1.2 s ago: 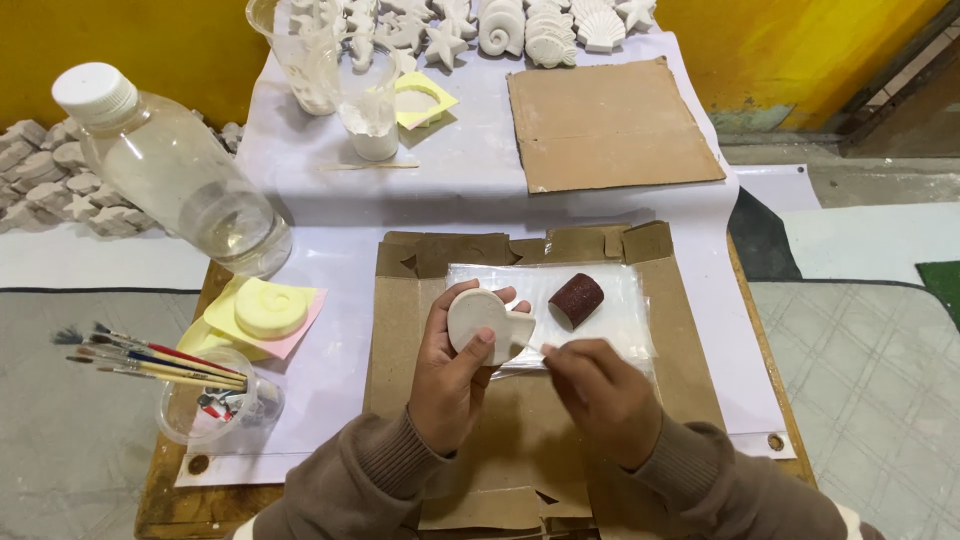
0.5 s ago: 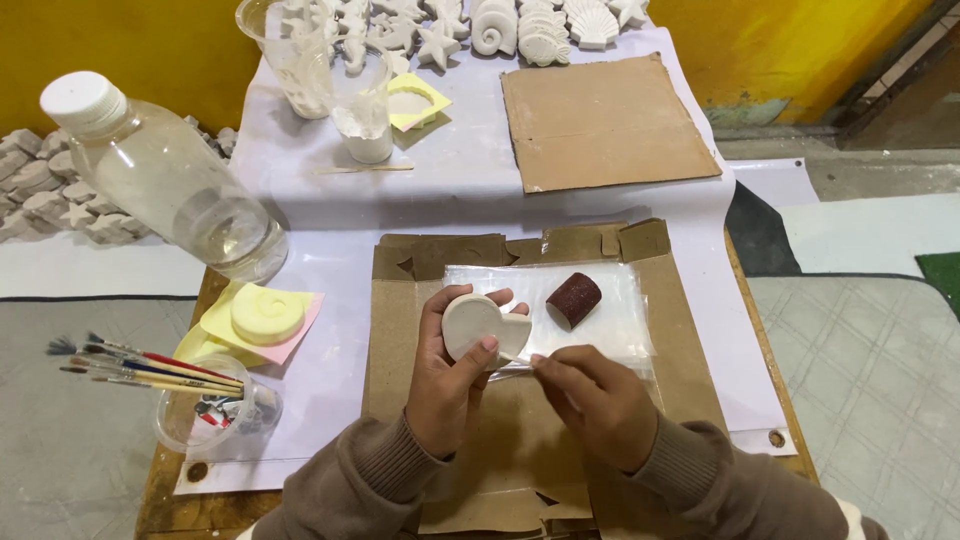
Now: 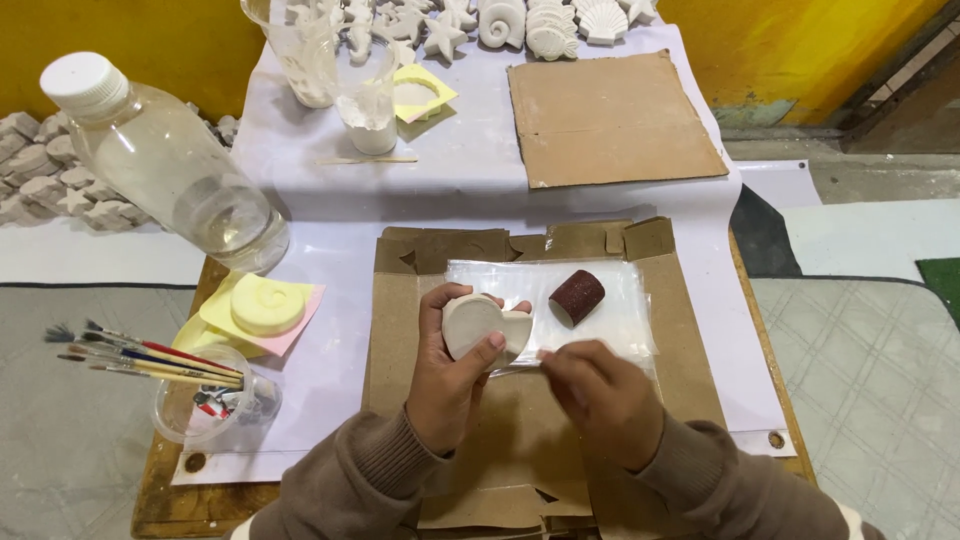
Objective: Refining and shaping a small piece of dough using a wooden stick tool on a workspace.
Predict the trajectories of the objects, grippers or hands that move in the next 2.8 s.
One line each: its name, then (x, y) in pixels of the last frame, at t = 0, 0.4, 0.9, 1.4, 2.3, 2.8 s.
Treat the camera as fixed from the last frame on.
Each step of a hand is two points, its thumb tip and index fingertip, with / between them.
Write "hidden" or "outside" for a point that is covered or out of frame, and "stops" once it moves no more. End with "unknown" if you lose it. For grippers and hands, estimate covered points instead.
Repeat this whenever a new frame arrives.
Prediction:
thin wooden stick tool: (530, 359) (519, 368) (530, 355) (539, 337) (531, 357) (547, 331)
left hand: (498, 336)/(468, 294) (496, 330)/(469, 290) (492, 326)/(466, 290) (492, 325)/(464, 288) (491, 324)/(465, 287) (488, 313)/(460, 282)
right hand: (549, 371)/(546, 350) (537, 378)/(536, 357) (546, 370)/(546, 348) (558, 355)/(556, 335) (548, 370)/(543, 350) (558, 341)/(556, 331)

